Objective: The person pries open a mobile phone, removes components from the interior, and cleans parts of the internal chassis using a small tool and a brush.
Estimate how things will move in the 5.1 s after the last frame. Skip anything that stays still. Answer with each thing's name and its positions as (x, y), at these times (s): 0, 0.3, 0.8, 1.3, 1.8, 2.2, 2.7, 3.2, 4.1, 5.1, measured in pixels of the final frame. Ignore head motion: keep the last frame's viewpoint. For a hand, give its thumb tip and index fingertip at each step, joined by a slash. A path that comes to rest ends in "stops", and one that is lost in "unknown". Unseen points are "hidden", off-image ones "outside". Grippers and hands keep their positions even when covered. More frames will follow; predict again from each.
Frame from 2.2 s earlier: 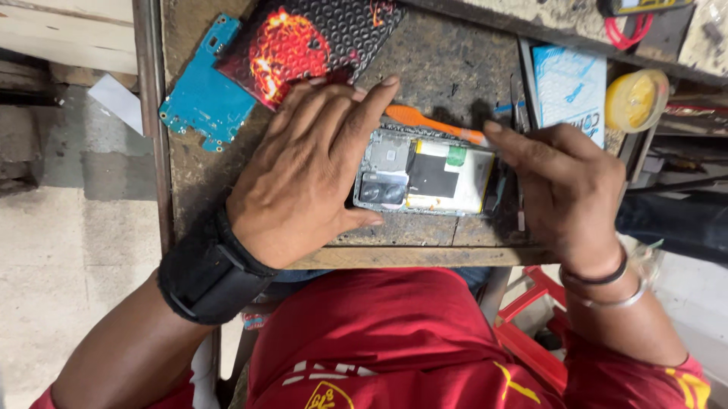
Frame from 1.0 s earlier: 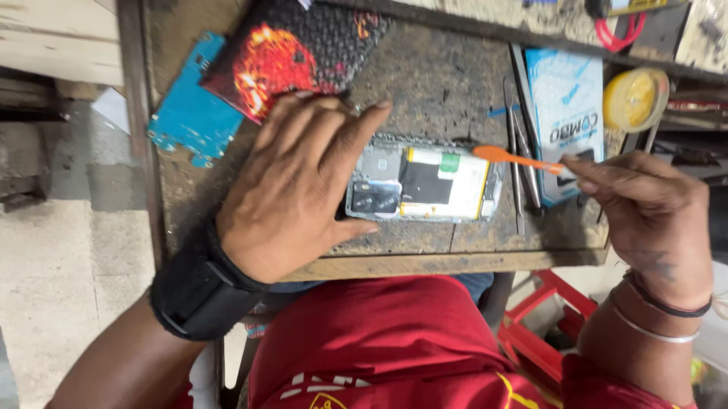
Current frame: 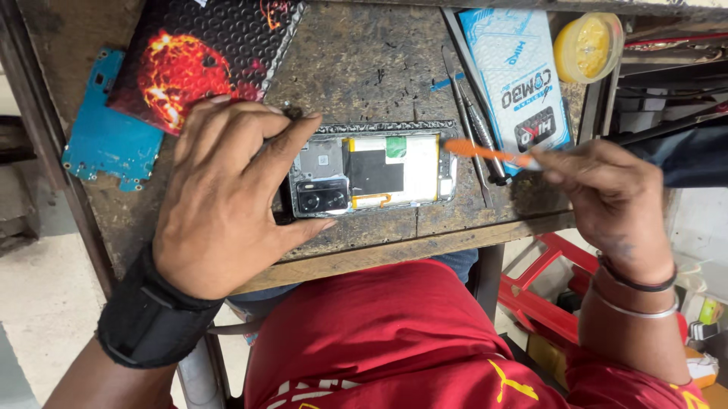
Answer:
orange toothbrush: (514, 159) (511, 193) (500, 202) (463, 202) (392, 212) (372, 209) (475, 101) (459, 133) stops
opened phone with exposed battery: (373, 173) (374, 171) (373, 172) (376, 167) (369, 172) (361, 176) (369, 184) (375, 220) stops
left hand: (321, 228)/(309, 119) (322, 224)/(311, 119) (322, 224)/(315, 121) (321, 216)/(312, 111) (317, 234)/(319, 105) (321, 236)/(312, 106) (324, 241)/(320, 170) (296, 197)/(282, 173) (300, 143)/(291, 153) (311, 207)/(305, 175)
right hand: (560, 181)/(543, 160) (559, 203)/(534, 181) (545, 207)/(513, 185) (526, 218)/(498, 190) (457, 223)/(415, 199) (429, 218)/(389, 196) (519, 152)/(501, 118) outside outside (484, 327)/(483, 246)

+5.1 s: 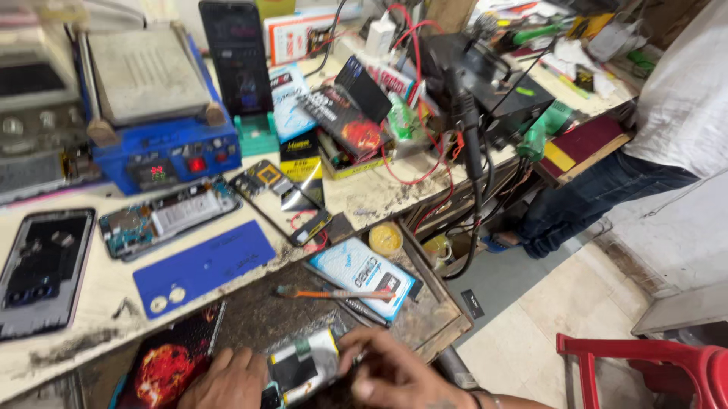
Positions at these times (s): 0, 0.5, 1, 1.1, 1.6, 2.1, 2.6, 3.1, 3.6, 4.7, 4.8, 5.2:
left hand: (265, 396)/(255, 376) outside/(255, 374) outside/(253, 378) outside/(252, 377) outside/(252, 379) (262, 407)/(253, 379) outside/(254, 384) outside/(255, 380) stops
right hand: (361, 381)/(346, 339) outside/(289, 376) outside/(280, 388) outside/(280, 387) (313, 390)/(282, 381) (315, 389)/(283, 381) (315, 395)/(282, 385) (314, 398)/(278, 387) (313, 399)/(277, 388) (321, 405)/(283, 396) stops

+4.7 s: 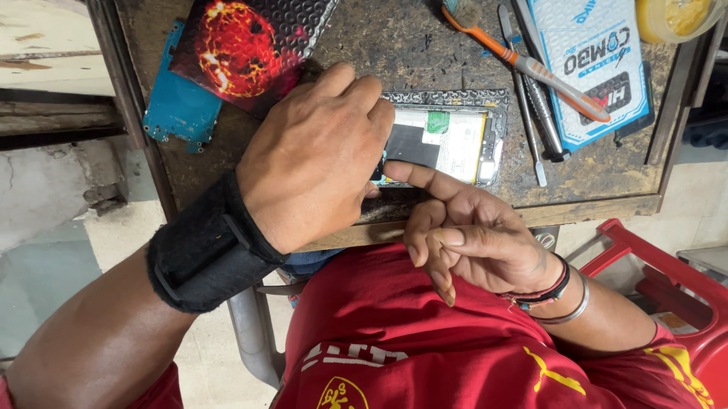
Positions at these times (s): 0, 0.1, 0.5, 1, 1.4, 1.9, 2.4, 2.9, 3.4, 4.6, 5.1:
black camera lens cover: hidden hidden hidden hidden hidden hidden hidden hidden (373, 178) (361, 177) (348, 181)
left hand: (365, 184)/(370, 134) (364, 184)/(369, 134) (364, 186)/(369, 136) (364, 189)/(369, 135) (364, 187)/(369, 137) (360, 190)/(367, 136) (359, 188)/(368, 136) (361, 191)/(368, 137) (362, 193)/(369, 140) (374, 198)/(359, 150) (356, 200)/(367, 157)
right hand: (451, 231)/(393, 172) (450, 230)/(392, 172) (454, 230)/(393, 173) (454, 233)/(393, 173) (453, 240)/(390, 175) (451, 242)/(389, 175) (449, 247)/(389, 177) (447, 246)/(388, 178) (444, 248)/(388, 178) (423, 196)/(462, 104) (419, 192)/(465, 102)

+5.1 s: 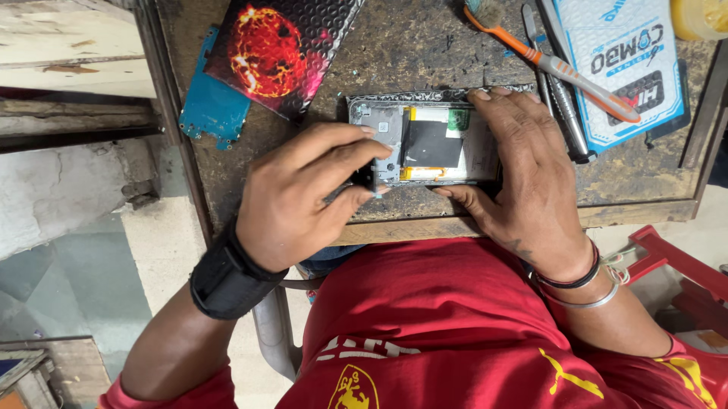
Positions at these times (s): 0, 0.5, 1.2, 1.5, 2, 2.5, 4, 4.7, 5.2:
opened phone with exposed battery: (430, 143) (429, 140) (432, 132) (434, 127) (431, 128) (431, 137) (427, 113) stops
black camera lens cover: (364, 176) (338, 167) (354, 198) (313, 228) (279, 60) outside outside stops
metal craft knife: (566, 114) (566, 114) (566, 114) (566, 114) (566, 114) (566, 114) (566, 114) (542, 102) (691, 136)
left hand: (372, 195)/(382, 152) (363, 189)/(351, 142) (363, 200)/(353, 182) (344, 225)/(310, 202) (284, 67)/outside outside (375, 163)/(376, 65) (381, 160)/(373, 79) (380, 168)/(375, 75)
right hand: (436, 189)/(480, 99) (435, 189)/(477, 97) (425, 185)/(481, 94) (429, 175)/(485, 90) (432, 176)/(484, 88) (433, 186)/(483, 98) (549, 109)/(570, 86) (565, 118)/(581, 82) (687, 138)/outside

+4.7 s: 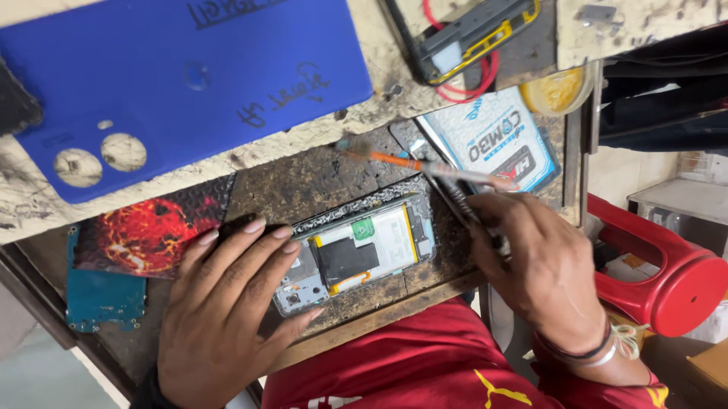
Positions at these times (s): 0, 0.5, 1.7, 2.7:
opened phone with exposed battery: (353, 253) (353, 253) (332, 255) (340, 269)
metal craft knife: (457, 200) (584, 231) (481, 208) hidden
left hand: (317, 311)/(291, 242) (318, 321)/(291, 247) (398, 281)/(385, 200) (399, 304)/(395, 225)
right hand: (479, 226)/(484, 199) (578, 252)/(626, 242) (467, 223)/(467, 212) (482, 260)/(476, 235)

